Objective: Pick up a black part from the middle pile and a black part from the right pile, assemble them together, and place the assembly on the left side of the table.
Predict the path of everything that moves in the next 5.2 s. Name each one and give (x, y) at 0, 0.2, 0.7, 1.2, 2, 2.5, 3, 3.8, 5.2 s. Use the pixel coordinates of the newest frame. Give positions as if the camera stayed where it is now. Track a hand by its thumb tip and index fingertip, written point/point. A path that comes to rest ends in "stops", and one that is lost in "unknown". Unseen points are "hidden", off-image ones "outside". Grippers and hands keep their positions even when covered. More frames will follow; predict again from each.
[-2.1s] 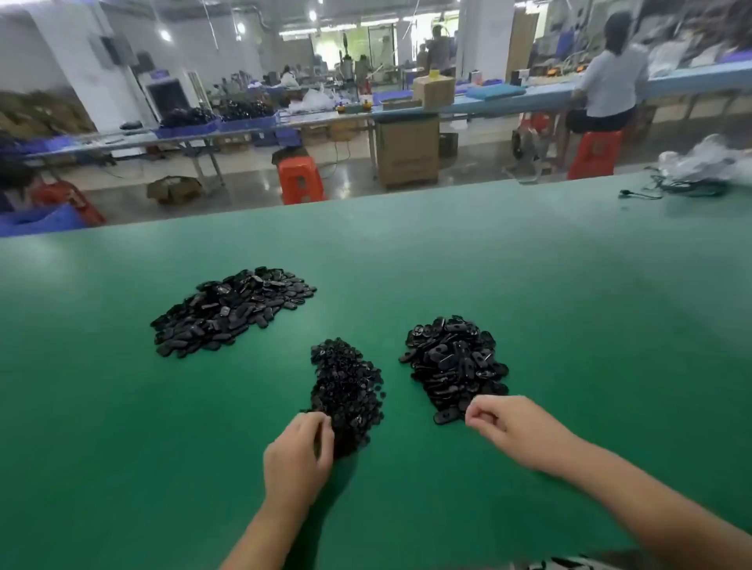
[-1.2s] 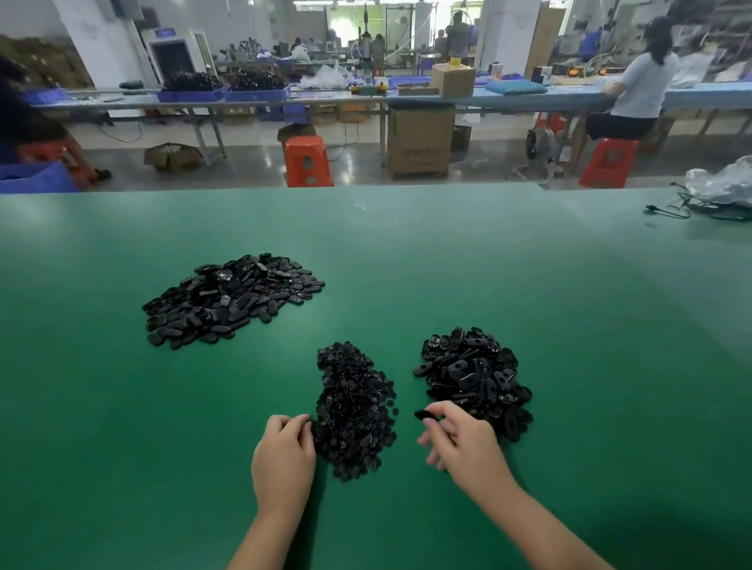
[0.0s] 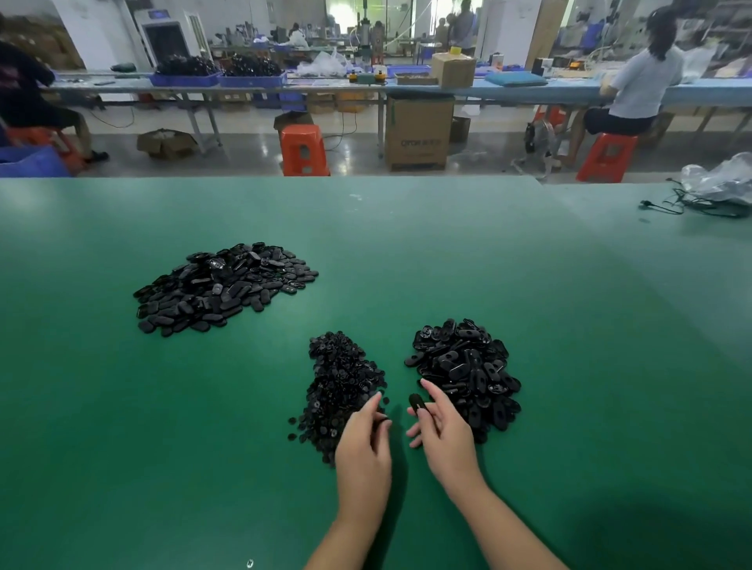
black oval plastic shell: (417, 403) (426, 402) (433, 402) (432, 401) (420, 400) (415, 408) (413, 413) (418, 411) (355, 388)
small round black button: (381, 417) (407, 412) (409, 413) (403, 410) (407, 412) (405, 413) (409, 412) hidden hidden
left hand: (384, 425)/(383, 400) (402, 419)/(410, 405) (404, 417)/(412, 412) (402, 416)/(405, 404) (405, 419)/(411, 415) (402, 417)/(408, 417) (405, 419)/(409, 416) (409, 420)/(415, 411) (354, 399)/(344, 384)
right hand: (423, 412)/(417, 386) (427, 411)/(421, 399) (435, 405)/(426, 386) (426, 413)/(426, 398) (427, 415)/(418, 403) (419, 425)/(406, 412) (417, 429)/(403, 418) (420, 417)/(410, 412) (420, 409)/(415, 399)

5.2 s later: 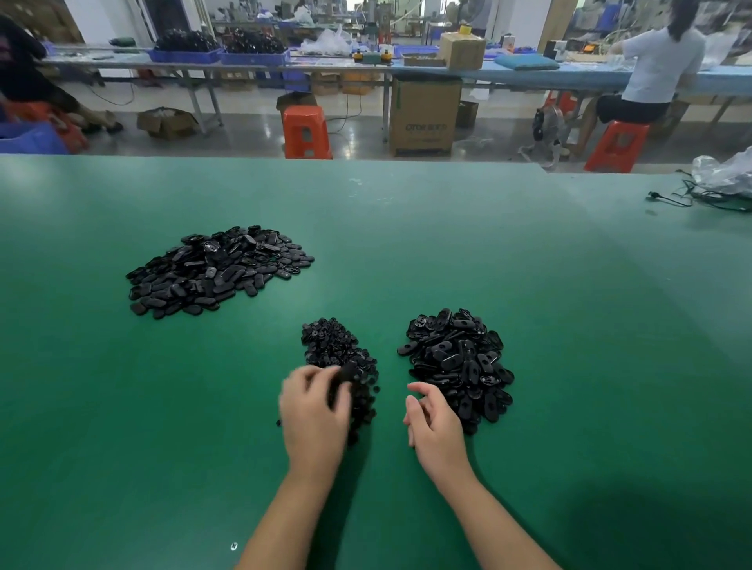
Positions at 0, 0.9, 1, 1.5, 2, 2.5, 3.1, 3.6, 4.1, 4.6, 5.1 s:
black oval plastic shell: (344, 376) (229, 375) stops
black oval plastic shell: hidden hidden hidden hidden hidden (430, 351) (407, 402) (404, 400) (401, 394) stops
small round black button: hidden hidden hidden hidden (288, 392) (289, 392) (288, 393) (333, 393) (390, 398) (387, 390) (389, 390)
left hand: (343, 387)/(333, 372) (281, 400)/(283, 389) (283, 401)/(288, 391) (293, 400)/(295, 399) (282, 396)/(286, 395) (285, 398)/(289, 399) (285, 403)/(289, 396) (327, 400)/(337, 391) (386, 401)/(400, 390) (380, 396)/(385, 391) (384, 395)/(388, 391)
right hand: (410, 399)/(405, 389) (394, 404)/(389, 401) (404, 388)/(398, 384) (429, 362)/(430, 361) (431, 361)/(429, 359) (431, 352)/(424, 350) (408, 400)/(401, 387) (418, 394)/(408, 395) (412, 393)/(400, 398) (407, 402)/(401, 390) (414, 399)/(405, 391)

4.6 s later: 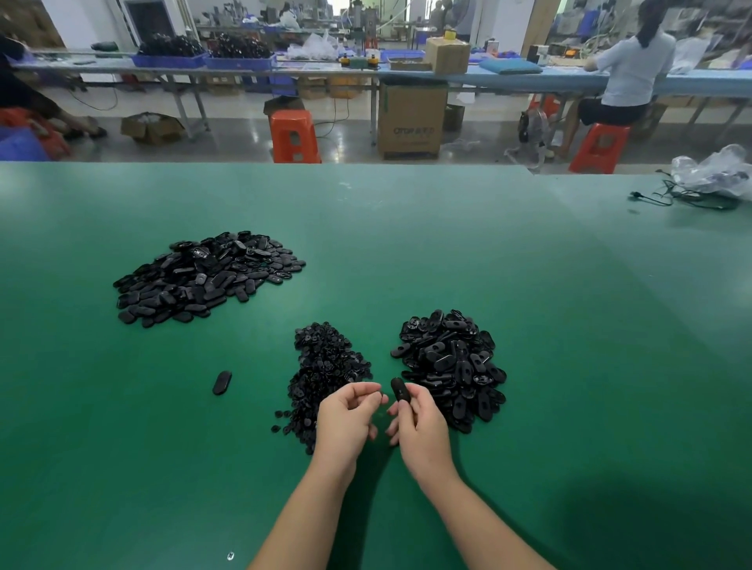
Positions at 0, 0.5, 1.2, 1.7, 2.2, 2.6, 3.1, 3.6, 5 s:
black oval plastic shell: (222, 382) (222, 382) (222, 382) (222, 382) (222, 382) (222, 382) (222, 382) (222, 382) (219, 362)
black oval plastic shell: (401, 390) (397, 393) (397, 395) (396, 396) (394, 400) (395, 402) (395, 401) (245, 386) (231, 355)
left hand: (375, 398)/(380, 393) (379, 397)/(383, 393) (387, 392)/(393, 396) (394, 400)/(396, 394) (391, 404)/(394, 405) (388, 408)/(389, 411) (387, 403)/(394, 387) (246, 386)/(235, 387) (260, 379)/(247, 359)
right hand: (402, 404)/(396, 392) (408, 400)/(399, 393) (404, 399)/(393, 394) (401, 399)/(394, 395) (400, 401)/(389, 396) (395, 404)/(385, 400) (401, 399)/(394, 392) (394, 398)/(394, 389) (387, 403)/(382, 402)

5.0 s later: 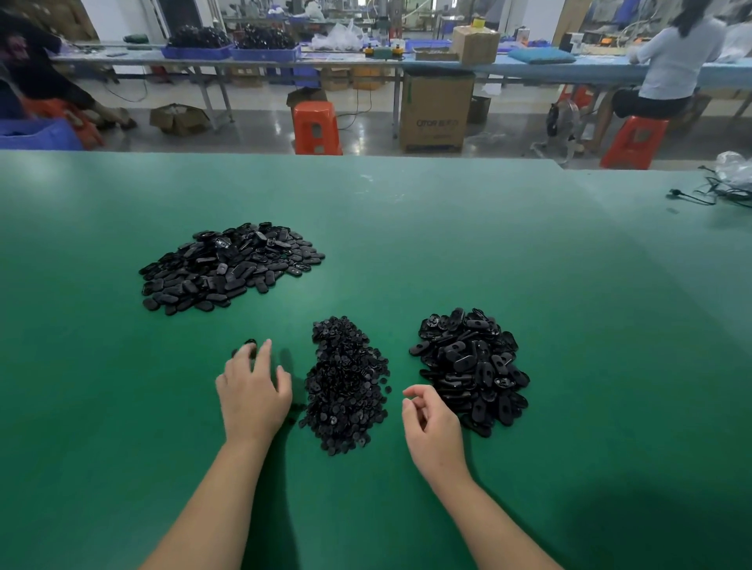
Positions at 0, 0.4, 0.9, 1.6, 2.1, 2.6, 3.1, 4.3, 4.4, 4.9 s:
black oval plastic shell: hidden hidden hidden (421, 353) (409, 391) stops
small round black button: hidden hidden hidden (307, 394) (306, 393) (302, 394) (356, 367) (387, 378) (386, 376) (397, 382)
left hand: (278, 371)/(265, 351) (284, 410)/(295, 387) (301, 395)/(302, 383) (302, 404)/(304, 390) (304, 399)/(303, 394) (301, 399)/(300, 399) (355, 372)/(355, 373) (384, 385)/(386, 378) (382, 384)/(385, 377) (393, 388)/(395, 386)
right hand: (404, 402)/(400, 401) (406, 403)/(401, 399) (443, 389)/(431, 373) (419, 357)/(422, 353) (417, 396)/(408, 383) stops

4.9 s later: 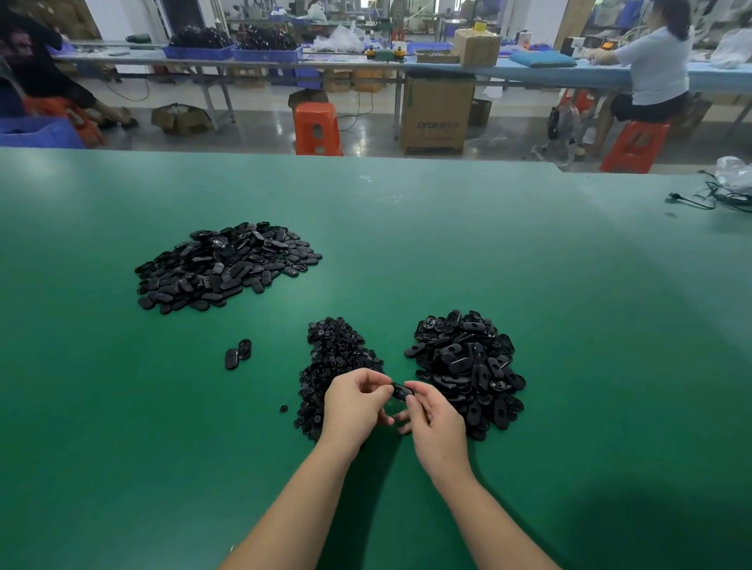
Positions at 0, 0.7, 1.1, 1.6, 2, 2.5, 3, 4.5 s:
left hand: (387, 390)/(389, 388) (397, 387)/(400, 391) (400, 386)/(402, 390) (399, 389)/(401, 390) (396, 388)/(399, 391) (406, 395)/(401, 396) (402, 395)/(396, 390) (392, 386)/(393, 383)

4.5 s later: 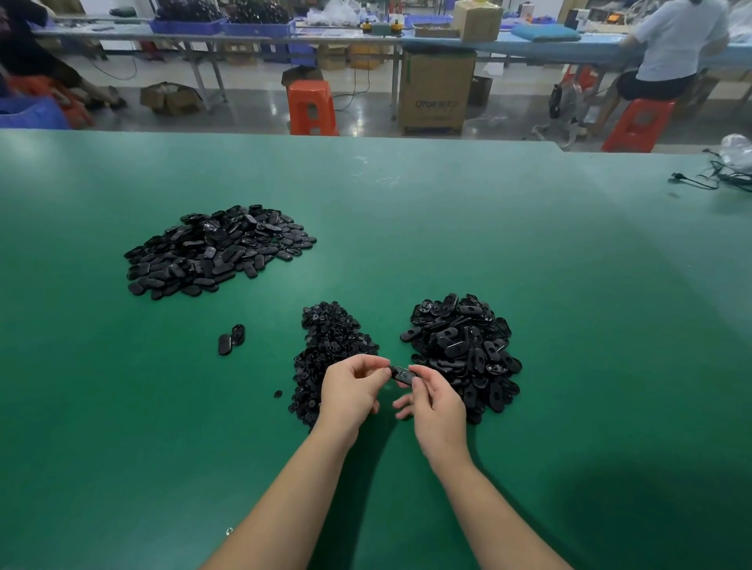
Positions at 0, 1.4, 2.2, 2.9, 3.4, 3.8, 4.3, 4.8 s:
left hand: (387, 370)/(388, 367) (400, 374)/(401, 375) (400, 375)/(406, 376) (407, 378)/(404, 380) (407, 378)/(402, 378) (401, 381)/(397, 379) (398, 383)/(394, 382) (402, 385)/(393, 385)

